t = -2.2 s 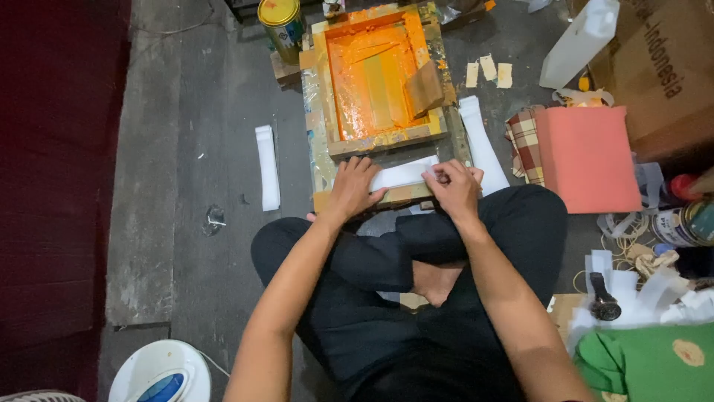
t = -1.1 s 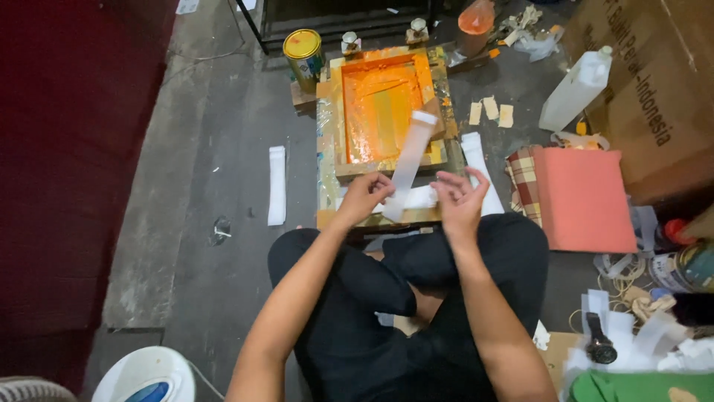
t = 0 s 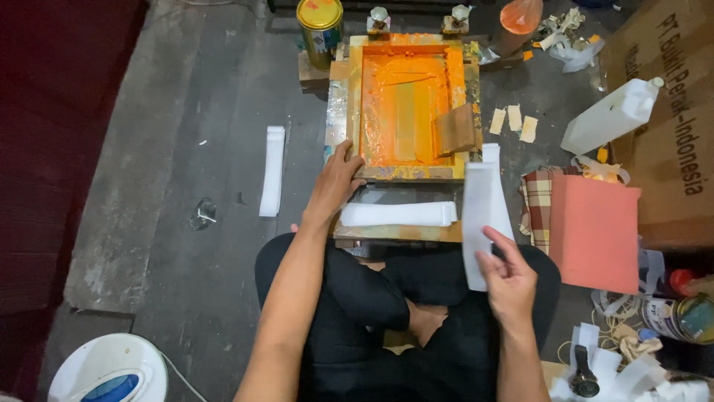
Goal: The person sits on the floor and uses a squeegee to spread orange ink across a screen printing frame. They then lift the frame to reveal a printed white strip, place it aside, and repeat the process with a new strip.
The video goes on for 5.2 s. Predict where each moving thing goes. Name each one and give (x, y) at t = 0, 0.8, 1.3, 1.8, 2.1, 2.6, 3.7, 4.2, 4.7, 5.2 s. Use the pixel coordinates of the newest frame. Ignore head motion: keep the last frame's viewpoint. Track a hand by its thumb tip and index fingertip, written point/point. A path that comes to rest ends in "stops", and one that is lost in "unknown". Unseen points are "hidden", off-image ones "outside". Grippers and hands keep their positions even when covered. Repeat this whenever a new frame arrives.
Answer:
wooden screen printing frame with orange ink: (407, 108) (423, 75) (427, 68) (430, 68) (429, 69) (426, 71) (423, 74) (409, 109) stops
single translucent white strip: (480, 226) (419, 174) (405, 148) (408, 146) (408, 146) (408, 147) (414, 149) hidden hidden hidden
left hand: (362, 184)/(362, 165) (367, 106)/(361, 90) (376, 105)/(361, 76) (377, 105)/(362, 76) (378, 105)/(362, 77) (376, 108)/(360, 80) (382, 115)/(364, 92) (373, 182)/(358, 163) (369, 188)/(357, 172) (380, 186)/(356, 171)
right hand: (478, 258)/(489, 232) (423, 191)/(420, 174) (413, 195)/(405, 176) (410, 185)/(406, 168) (411, 184)/(406, 167) (413, 183)/(407, 167) (419, 177)/(414, 166) (485, 170)/(470, 191) (488, 161)/(486, 175) (446, 139)/(474, 115)

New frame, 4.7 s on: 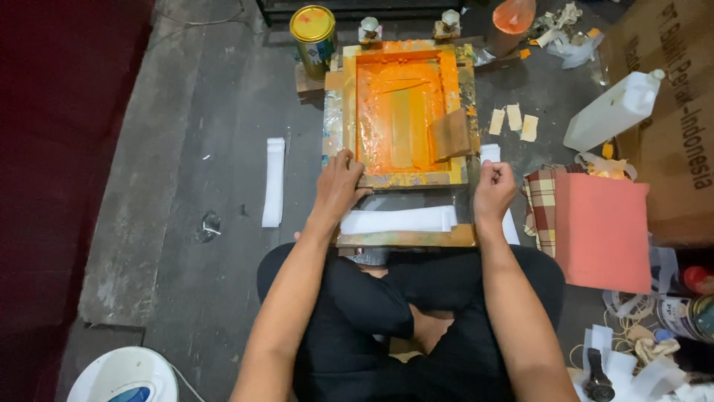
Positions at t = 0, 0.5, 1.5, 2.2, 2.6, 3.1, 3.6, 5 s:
small wooden squeegee: (450, 134) (445, 134) (403, 101) (414, 165) (416, 159) (412, 125) (407, 100) (413, 133)
left hand: (369, 192)/(357, 176) (380, 190)/(355, 176) (356, 163)/(339, 144) (361, 163)/(347, 149) (361, 157)/(348, 150) (359, 159)/(347, 153) stops
right hand: (487, 161)/(486, 176) (443, 140)/(471, 116) (403, 102)/(402, 100) (413, 161)/(408, 159) (419, 163)/(411, 158) (421, 129)/(413, 127) (409, 99)/(406, 103) (418, 136)/(413, 134)

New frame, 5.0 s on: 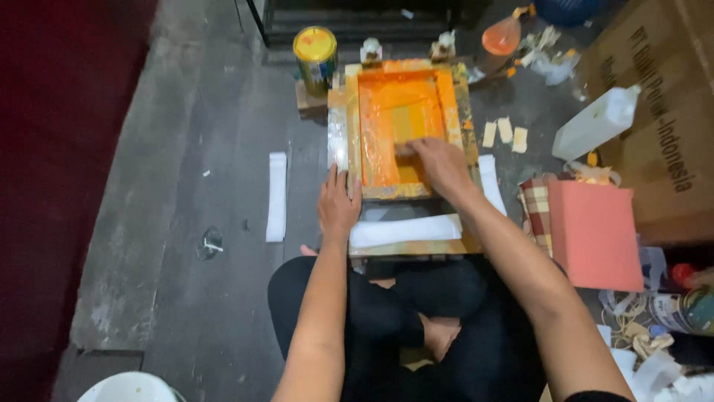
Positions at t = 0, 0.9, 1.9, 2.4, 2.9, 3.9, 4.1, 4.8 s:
small wooden squeegee: (413, 148) (402, 136) (408, 175) (404, 133) (402, 132) (409, 177) (407, 166) (399, 112)
right hand: (418, 152)/(412, 150) (404, 139)/(395, 134) (412, 181)/(404, 176) (408, 139)/(400, 132) (404, 132)/(397, 131) (418, 185)/(406, 176) (417, 177)/(408, 165) (401, 113)/(394, 109)

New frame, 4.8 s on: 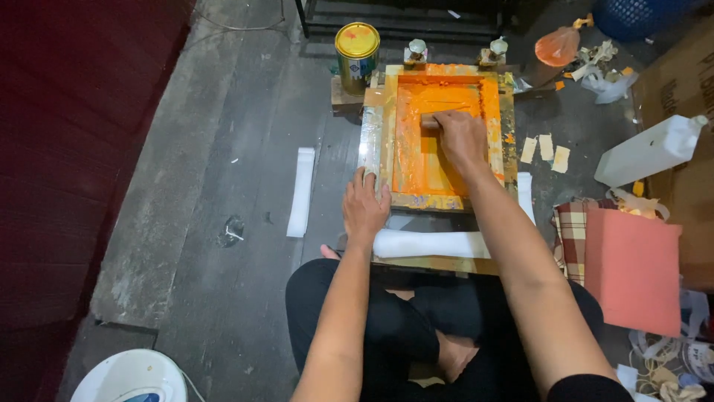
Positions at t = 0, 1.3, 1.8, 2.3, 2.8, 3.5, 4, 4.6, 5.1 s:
small wooden squeegee: (440, 122) (442, 197) (443, 152) (440, 133) (441, 189) (437, 173) (443, 103) (445, 146) (432, 182)
left hand: (387, 184)/(375, 177) (426, 207)/(434, 181) (440, 155)/(442, 147) (429, 134)/(429, 134) (428, 190)/(430, 187) (430, 174)/(432, 173) (439, 104)/(439, 106) (442, 151)/(441, 148) (428, 193)/(427, 181)
right hand: (442, 122)/(435, 117) (447, 197)/(436, 190) (453, 158)/(443, 150) (449, 136)/(444, 134) (454, 196)/(447, 188) (494, 188)/(513, 176) (502, 182)/(506, 174) (500, 183)/(506, 179) (500, 185)/(503, 180)

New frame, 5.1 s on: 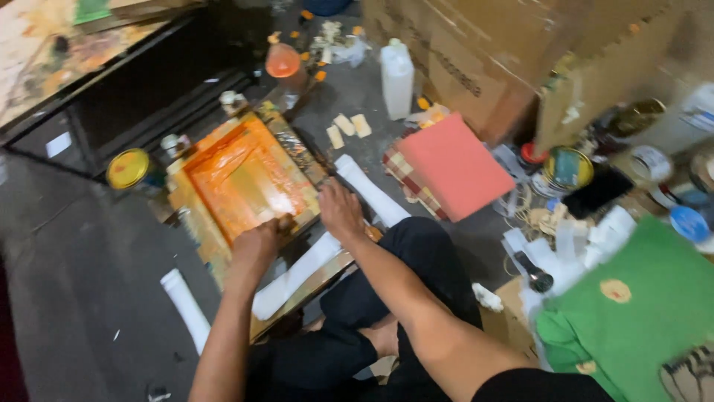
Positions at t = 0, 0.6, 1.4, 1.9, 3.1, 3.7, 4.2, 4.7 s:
small wooden squeegee: (278, 227) (258, 189) (276, 203) (280, 231) (236, 190) (277, 238) (266, 223) (244, 182)
left hand: (280, 239)/(274, 229) (259, 193)/(259, 191) (283, 206)/(278, 204) (284, 230)/(286, 229) (238, 191)/(241, 189) (278, 245)/(282, 232) (272, 229)/(269, 220) (249, 184)/(246, 180)
right hand: (318, 194)/(322, 187) (318, 198)/(320, 195) (317, 200)/(319, 199) (316, 203)/(320, 201) (313, 203)/(318, 202) (318, 203)/(323, 201) (317, 203)/(322, 202) (315, 204)/(318, 205)

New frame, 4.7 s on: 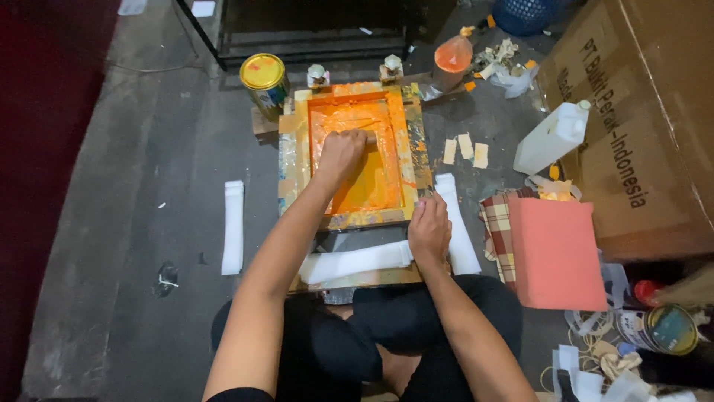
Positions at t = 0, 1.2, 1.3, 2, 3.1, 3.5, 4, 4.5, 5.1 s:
small wooden squeegee: (359, 140) (369, 209) (370, 211) (358, 134) (364, 204) (357, 186) (356, 128) (358, 151) (365, 192)
left hand: (363, 144)/(363, 139) (371, 217)/(369, 208) (371, 220)/(370, 208) (363, 140)/(358, 139) (360, 211)/(366, 202) (358, 203)/(358, 189) (360, 138)/(358, 132) (368, 160)/(362, 154) (369, 201)/(365, 194)

